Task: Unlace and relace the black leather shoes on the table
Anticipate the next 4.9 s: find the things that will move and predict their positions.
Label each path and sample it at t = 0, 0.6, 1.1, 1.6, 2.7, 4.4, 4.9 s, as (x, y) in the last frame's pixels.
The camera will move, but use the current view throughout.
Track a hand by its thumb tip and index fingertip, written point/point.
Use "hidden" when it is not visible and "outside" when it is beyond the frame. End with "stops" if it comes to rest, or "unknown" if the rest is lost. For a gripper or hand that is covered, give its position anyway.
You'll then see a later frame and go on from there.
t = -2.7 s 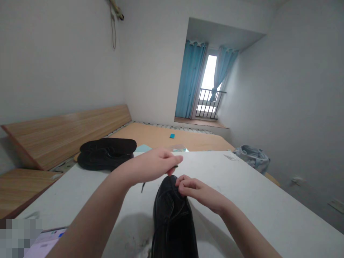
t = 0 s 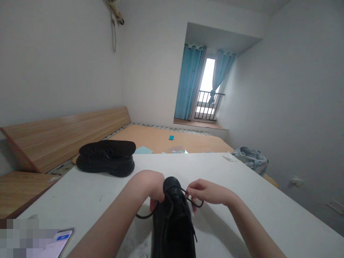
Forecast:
black leather shoe: (173, 222) (173, 222) (174, 222) (177, 221) (175, 223) (165, 230) (163, 231)
black shoelace: (190, 200) (198, 165) (190, 168) (188, 177) (196, 181) (190, 197) (190, 197)
left hand: (158, 200)/(155, 206) (159, 185)/(157, 186) (186, 160)/(187, 169) (182, 194)/(175, 187) (178, 229)/(179, 203) (176, 206)/(175, 200) (174, 203)/(175, 199)
right hand: (186, 190)/(189, 200) (203, 157)/(203, 167) (196, 168)/(185, 172) (183, 174)/(177, 186) (193, 174)/(199, 183) unknown

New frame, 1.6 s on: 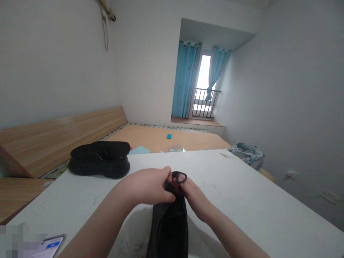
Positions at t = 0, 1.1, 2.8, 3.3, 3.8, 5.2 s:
black leather shoe: (169, 224) (168, 226) (156, 234) (155, 234) (166, 234) (158, 235)
black shoelace: (180, 178) (190, 180) (179, 199) (179, 199) (179, 199) (194, 200)
black insole: hidden hidden hidden hidden (220, 171) (182, 216)
left hand: (175, 195)/(170, 187) (172, 231)/(174, 203) (169, 207)/(169, 201) (168, 204)/(170, 200) (171, 218)/(173, 200) (165, 201)/(167, 206)
right hand: (177, 174)/(171, 186) (189, 173)/(195, 182) unknown

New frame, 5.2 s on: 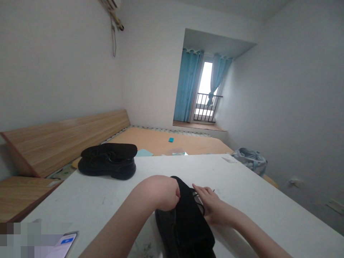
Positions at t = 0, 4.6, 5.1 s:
black leather shoe: (172, 229) (87, 186) (87, 186)
black leather shoe: (107, 165) (169, 217) (170, 216)
black shoelace: (200, 201) (76, 175) (76, 175)
black insole: (191, 215) (84, 163) (84, 163)
black insole: (110, 150) (184, 204) (185, 207)
black shoelace: (105, 156) (168, 195) (180, 194)
left hand: (175, 200)/(176, 206) (169, 183)/(164, 182) (176, 201)/(178, 196)

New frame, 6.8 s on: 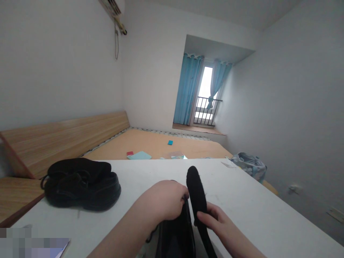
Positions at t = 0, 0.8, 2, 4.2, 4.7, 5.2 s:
black leather shoe: (176, 229) (183, 230) (175, 234) (192, 250) (185, 236) (184, 240)
black insole: (199, 208) (220, 212) (183, 205) hidden hidden hidden
left hand: (181, 202)/(187, 205) (177, 200)/(184, 206) (169, 221)/(191, 199) (170, 226)/(193, 200) (171, 227)/(193, 200) (182, 226)/(188, 214)
right hand: (196, 212)/(194, 213) (215, 198)/(205, 209) (178, 232)/(169, 223) (160, 232)/(158, 234) outside (204, 242)/outside

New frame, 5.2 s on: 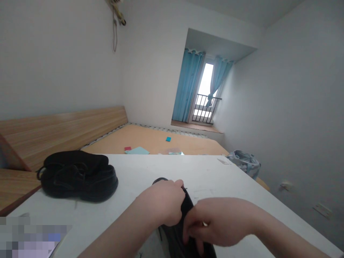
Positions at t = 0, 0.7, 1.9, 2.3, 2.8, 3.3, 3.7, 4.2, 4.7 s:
black leather shoe: (177, 228) (168, 199) (176, 221) (177, 219) (177, 219) (177, 219) (178, 222) stops
black shoelace: (150, 223) (150, 223) (149, 213) (156, 198) (170, 145) (168, 173) (173, 174) (177, 176) (177, 175)
left hand: (176, 215)/(182, 205) (186, 217)/(184, 213) (160, 190)/(158, 185) (177, 163)/(178, 165) (152, 140)/(153, 137) unknown
right hand: (196, 229)/(190, 249) (190, 211)/(187, 209) (190, 223)/(192, 225) (185, 183)/(180, 171) (211, 155)/(206, 160) (200, 166)/(199, 167) (189, 174)/(185, 176) (189, 185)/(193, 198) (188, 188)/(189, 196)

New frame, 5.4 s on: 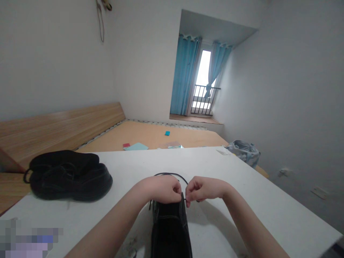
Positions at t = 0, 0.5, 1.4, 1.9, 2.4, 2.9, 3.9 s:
black shoelace: (173, 174) (185, 192) (169, 173) (147, 186) (135, 213) (134, 213) (138, 215)
left hand: (178, 199)/(178, 204) (182, 184)/(179, 189) (169, 134)/(175, 138) (158, 163)/(148, 171) (155, 186)/(154, 195) (142, 195)/(143, 202) (155, 186)/(156, 193)
right hand: (188, 202)/(188, 208) (184, 184)/(184, 191) (171, 184)/(169, 175) (165, 182)/(162, 189) (161, 187)/(165, 189) (166, 208)/(162, 195) (167, 185)/(166, 186)

